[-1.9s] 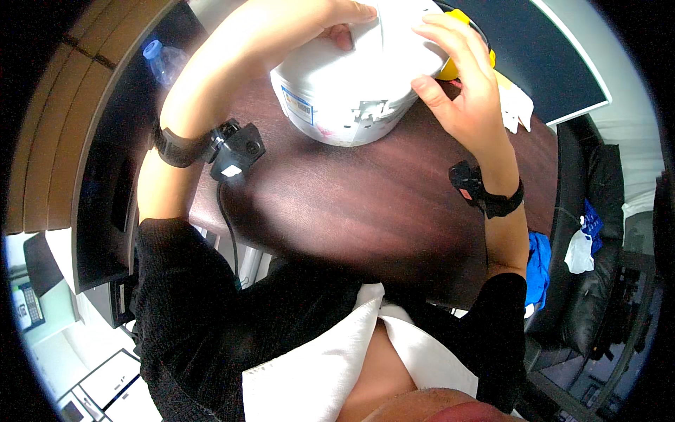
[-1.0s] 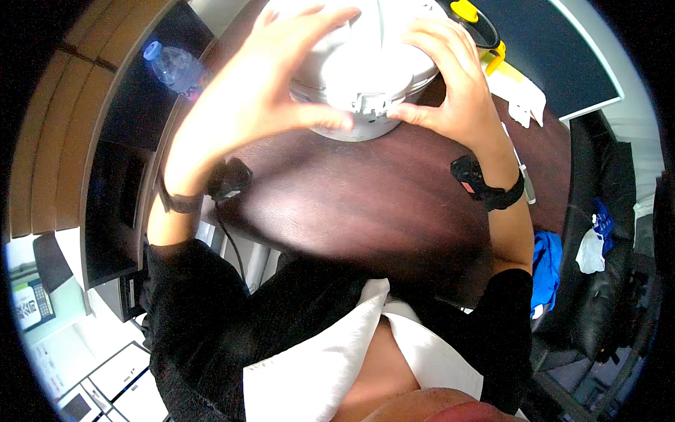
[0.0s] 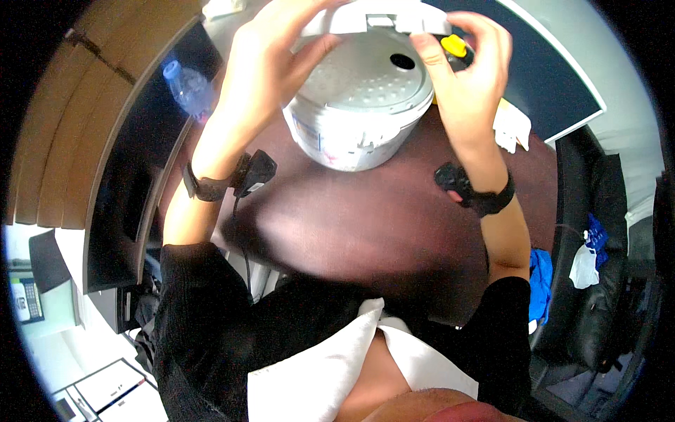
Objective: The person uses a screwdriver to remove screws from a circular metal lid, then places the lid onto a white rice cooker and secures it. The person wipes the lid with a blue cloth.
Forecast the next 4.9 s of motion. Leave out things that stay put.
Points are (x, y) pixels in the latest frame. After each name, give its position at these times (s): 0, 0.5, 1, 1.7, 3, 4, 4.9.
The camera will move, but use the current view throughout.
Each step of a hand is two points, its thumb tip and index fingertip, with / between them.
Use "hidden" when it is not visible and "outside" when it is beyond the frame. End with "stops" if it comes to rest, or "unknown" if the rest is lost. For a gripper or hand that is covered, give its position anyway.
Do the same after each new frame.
white plastic outer cooker lid: (369, 13) (383, 4) (374, 6) hidden (539, 111) (436, 202) hidden
round dimpled metal inner lid: (361, 70) (361, 70) (361, 70) (361, 70) (364, 67) (370, 23) (445, 199)
left hand: (333, 38)/outside (348, 22)/outside (346, 19)/outside (337, 33)/outside (312, 76)/(298, 42) (326, 38)/(331, 22) (413, 142)/(423, 148)
right hand: (413, 41)/(441, 21) (415, 19)/(391, 15) (395, 9)/(387, 4) outside/(360, 2) (620, 139)/(603, 108) (420, 260)/(428, 251) (519, 252)/(544, 243)

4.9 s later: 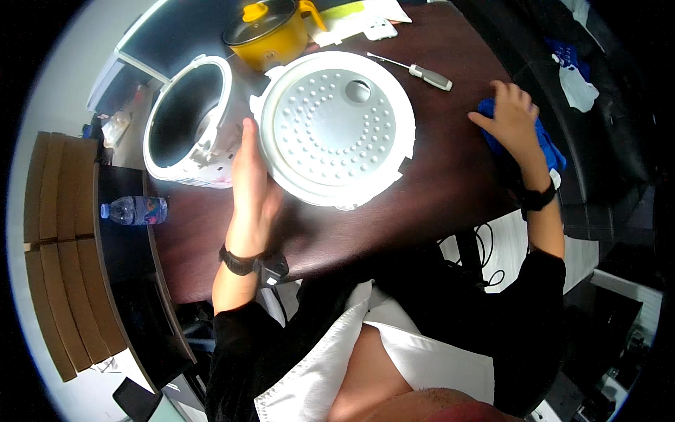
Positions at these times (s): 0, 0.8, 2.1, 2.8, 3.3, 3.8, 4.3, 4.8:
round dimpled metal inner lid: (334, 129) (319, 185) (352, 116) (364, 92) (363, 90) (350, 108) (334, 66) (339, 70)
blue cloth: (522, 139) (518, 119) (402, 95) (362, 77) (416, 95) (337, 71) (343, 104) (423, 89)
left hand: (246, 120)/(275, 111) (255, 170)/(269, 165) (288, 99)/(308, 94) (290, 57)/(323, 58) (302, 56)/(332, 59) (290, 59)/(316, 69) (282, 52)/(307, 57) (273, 51)/(297, 57)
right hand: (477, 113)/(494, 85) (542, 117)/(542, 86) (421, 87)/(391, 53) (339, 127)/(316, 97) (410, 79)/(406, 51) (315, 59)/(301, 25) (332, 142)/(301, 122) (413, 59)/(410, 31)

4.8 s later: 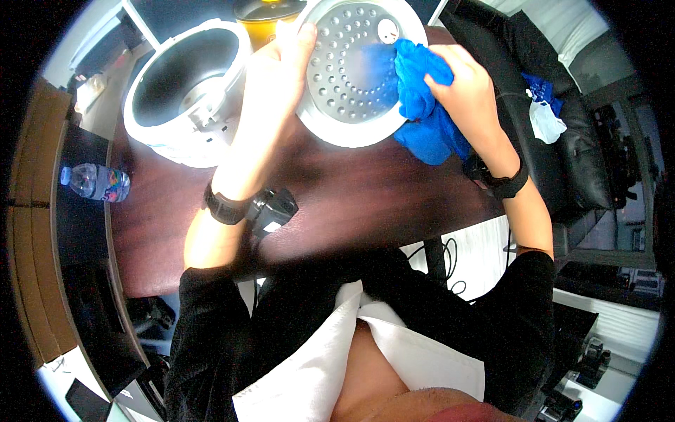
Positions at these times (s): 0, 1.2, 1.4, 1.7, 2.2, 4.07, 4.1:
round dimpled metal inner lid: (359, 65) (342, 49) (335, 52) (349, 60) (356, 75) (341, 81) (341, 81)
blue cloth: (427, 100) (349, 121) (383, 120) (465, 96) (443, 26) (470, 133) (470, 133)
left hand: (305, 29)/(320, 43) (280, 16)/(306, 50) (255, 14)/(283, 46) (239, 5)/(271, 28) (299, 21)/(313, 31) (263, 25)/(275, 32) (264, 25)/(276, 31)
right hand: (424, 72)/(429, 47) (339, 142)/(316, 115) (386, 130)/(368, 111) (453, 65)/(455, 41) (431, 38)/outside (437, 54)/(438, 50) (436, 55)/(437, 52)

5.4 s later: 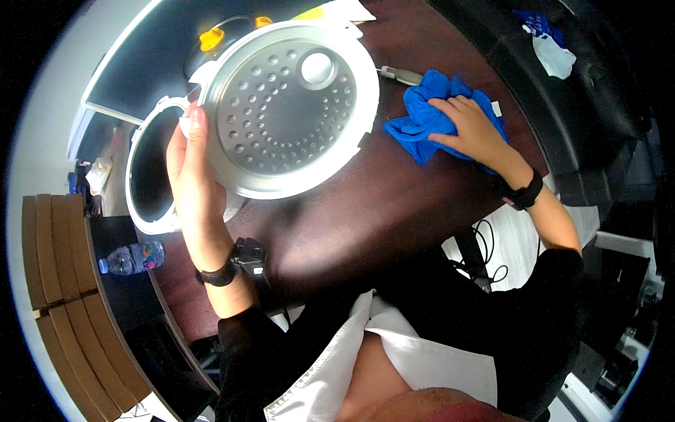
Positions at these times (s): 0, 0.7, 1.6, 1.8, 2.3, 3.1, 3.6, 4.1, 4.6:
round dimpled metal inner lid: (285, 109) (411, 135) (418, 151) (421, 151) (411, 142) (409, 143) (432, 136) (417, 135) (403, 149)
blue cloth: (443, 118) (463, 116) (453, 106) (452, 109) (439, 120) (466, 123) (480, 115) (461, 121) (433, 110)
left hand: (196, 111)/(211, 100) (362, 166)/(386, 129) (380, 170)/(405, 136) (382, 174)/(406, 139) (365, 169)/(389, 134) (367, 195)/(368, 138) (394, 166)/(403, 136) (386, 172)/(395, 136) (377, 179)/(388, 141)
right hand: (438, 134)/(438, 96) (466, 116)/(462, 85) (462, 158)/(442, 119) (469, 152)/(458, 112) (449, 121)/(444, 92) (463, 114)/(460, 87) (496, 118)/(488, 84) (468, 120)/(450, 81) (456, 145)/(438, 115)

